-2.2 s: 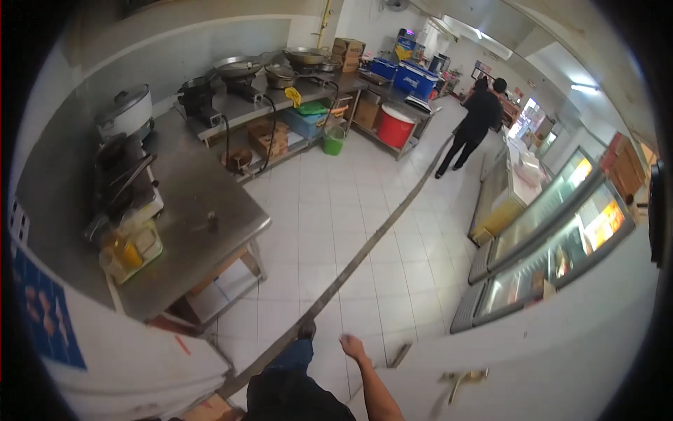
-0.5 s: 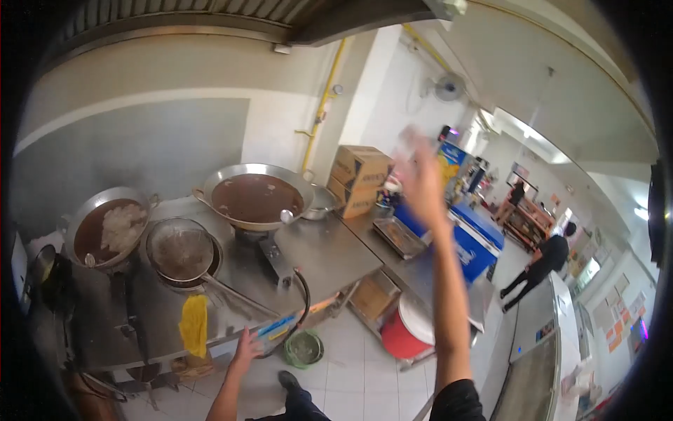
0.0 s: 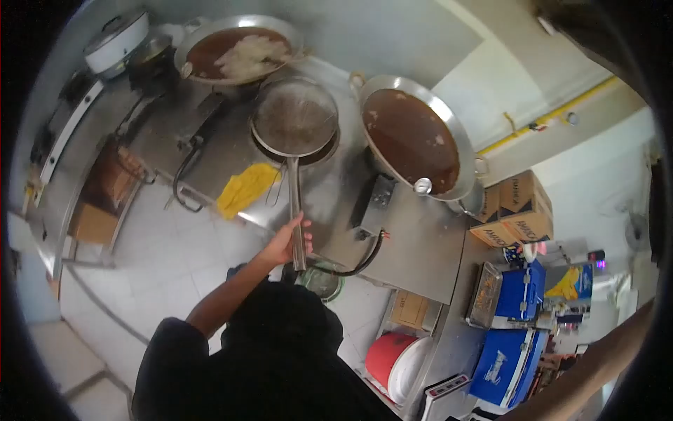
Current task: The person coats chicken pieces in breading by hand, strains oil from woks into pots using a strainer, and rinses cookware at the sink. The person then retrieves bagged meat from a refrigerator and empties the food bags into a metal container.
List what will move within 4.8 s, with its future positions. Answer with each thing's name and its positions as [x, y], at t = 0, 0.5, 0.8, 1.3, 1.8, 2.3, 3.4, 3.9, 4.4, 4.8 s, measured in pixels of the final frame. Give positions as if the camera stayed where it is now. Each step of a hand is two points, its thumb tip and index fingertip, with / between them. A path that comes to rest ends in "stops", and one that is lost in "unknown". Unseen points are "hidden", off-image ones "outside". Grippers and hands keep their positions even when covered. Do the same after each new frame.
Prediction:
large long-handled mesh strainer: [294, 121] [298, 122] [298, 112] [292, 102] [299, 102] [304, 95] [298, 100] [298, 118] [299, 126] [299, 126]
small wire-handled skimmer: hidden hidden hidden [301, 139] [301, 139] [301, 139] [322, 112] [433, 103] [448, 154] [413, 132]

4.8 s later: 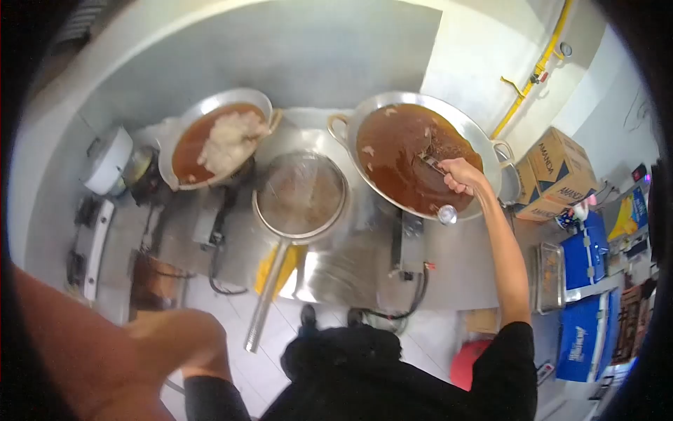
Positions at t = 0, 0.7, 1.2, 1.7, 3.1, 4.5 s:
large long-handled mesh strainer: [299, 199] [299, 199] [299, 199] [299, 199] [272, 174] [407, 138]
small wire-handled skimmer: [419, 151] [430, 110] [476, 160] [405, 176] [308, 195] [407, 151]
right hand: [444, 160]/[441, 167] [479, 165]/[468, 160] [503, 219]/[501, 209] [438, 189]/[430, 187] [321, 280]/[324, 265] [426, 218]/[407, 213]

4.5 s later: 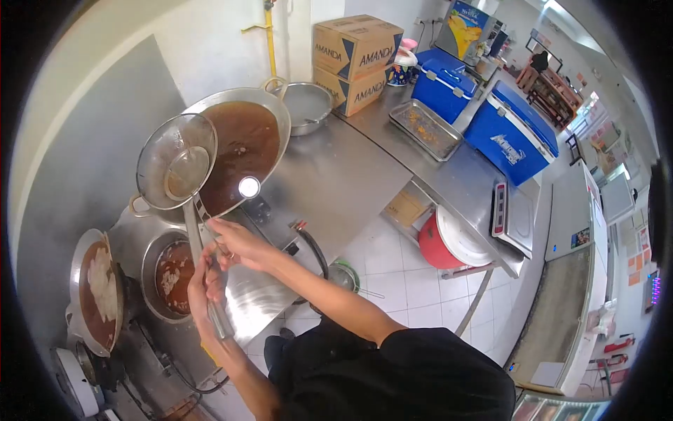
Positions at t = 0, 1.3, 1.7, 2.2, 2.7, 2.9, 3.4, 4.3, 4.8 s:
small wire-handled skimmer: [187, 173] [181, 191] [181, 191] hidden hidden hidden hidden hidden hidden
wide stainless steel bowl: [177, 275] [171, 282] [165, 305] [137, 330] [145, 221] [173, 169] [219, 134] [213, 119] [219, 116]
left hand: [199, 256]/[207, 257] [146, 311]/[161, 313] [144, 341]/[157, 344] [116, 376]/[124, 372] [106, 285]/[117, 288] [127, 232]/[137, 236] [171, 184]/[182, 180] [174, 178]/[180, 167] [147, 165]/[159, 159]
right hand: [213, 217]/[206, 225] [193, 252]/[206, 258] [185, 262]/[199, 266] [152, 260]/[173, 268] [171, 127]/[198, 131] [204, 83]/[227, 81] [233, 66]/[251, 66] [199, 61]/[221, 50] [246, 53]/[274, 47]

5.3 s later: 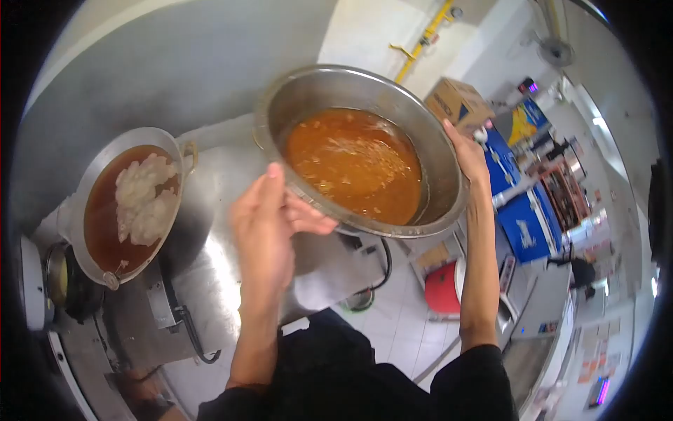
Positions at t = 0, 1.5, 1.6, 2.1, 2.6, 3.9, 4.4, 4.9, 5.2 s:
large long-handled mesh strainer: [316, 133] [316, 133] [326, 151] [338, 126] [338, 127] [260, 236] stops
small wire-handled skimmer: hidden hidden hidden [340, 129] [338, 127] [257, 236] [251, 226] [251, 226] hidden
wide stainless steel bowl: [361, 153] [262, 239] stops
left hand: [272, 164]/[299, 187] [388, 223]/[395, 230] [391, 197]/[394, 211] [397, 216]/[388, 224] [388, 252]/[377, 261] [310, 361]/[310, 365] [300, 403]/[302, 393] outside outside
right hand: [445, 120]/[443, 136] [375, 339]/[376, 341] [376, 364]/[379, 363] [389, 365]/[389, 360] [394, 275]/[386, 274] [358, 264]/[360, 262] [363, 248]/[367, 254] [348, 327]/[350, 327] [330, 378]/[337, 372]

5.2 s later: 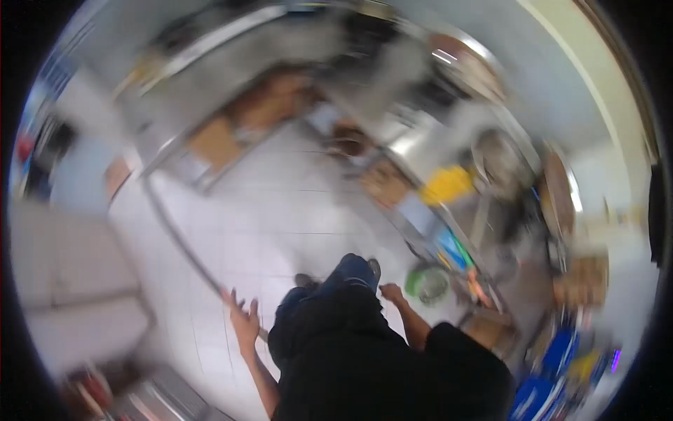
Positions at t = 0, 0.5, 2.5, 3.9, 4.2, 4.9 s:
left hand: [253, 297]/[226, 283] [140, 204]/[131, 195] [61, 177]/[62, 181] unknown
right hand: [375, 284]/[381, 289] [130, 195]/[132, 206] [79, 124]/[80, 124] [58, 111]/[60, 110] [44, 102]/[44, 101] [40, 114]/[40, 114]

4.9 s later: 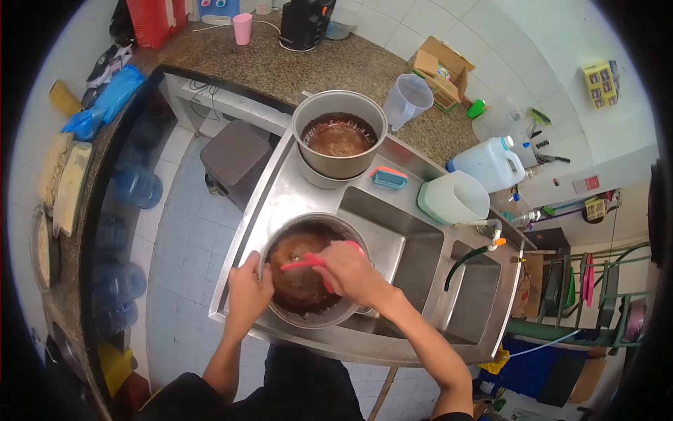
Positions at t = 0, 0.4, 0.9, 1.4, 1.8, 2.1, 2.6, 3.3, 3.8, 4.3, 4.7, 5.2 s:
aluminum pot with brown residue: [314, 269] [282, 262] [414, 278] [503, 369] [515, 406] [504, 407] outside outside outside outside outside outside
pink plastic rice paddle: [328, 269] [345, 127] [345, 153] hidden hidden hidden hidden hidden hidden hidden hidden hidden
pink plastic rice paddle: [319, 260] [348, 99] [448, 303] [362, 415] outside outside outside outside outside outside outside outside
left hand: [267, 262]/[260, 268] [235, 253]/[231, 256] [326, 259]/[319, 265] [406, 298]/[405, 313] [492, 368]/[488, 374] [500, 370]/[502, 366] outside outside outside unknown
right hand: [324, 266]/[319, 254] [357, 100]/[354, 102] [456, 302]/[455, 292] [374, 412]/[371, 410] outside outside outside outside outside unknown

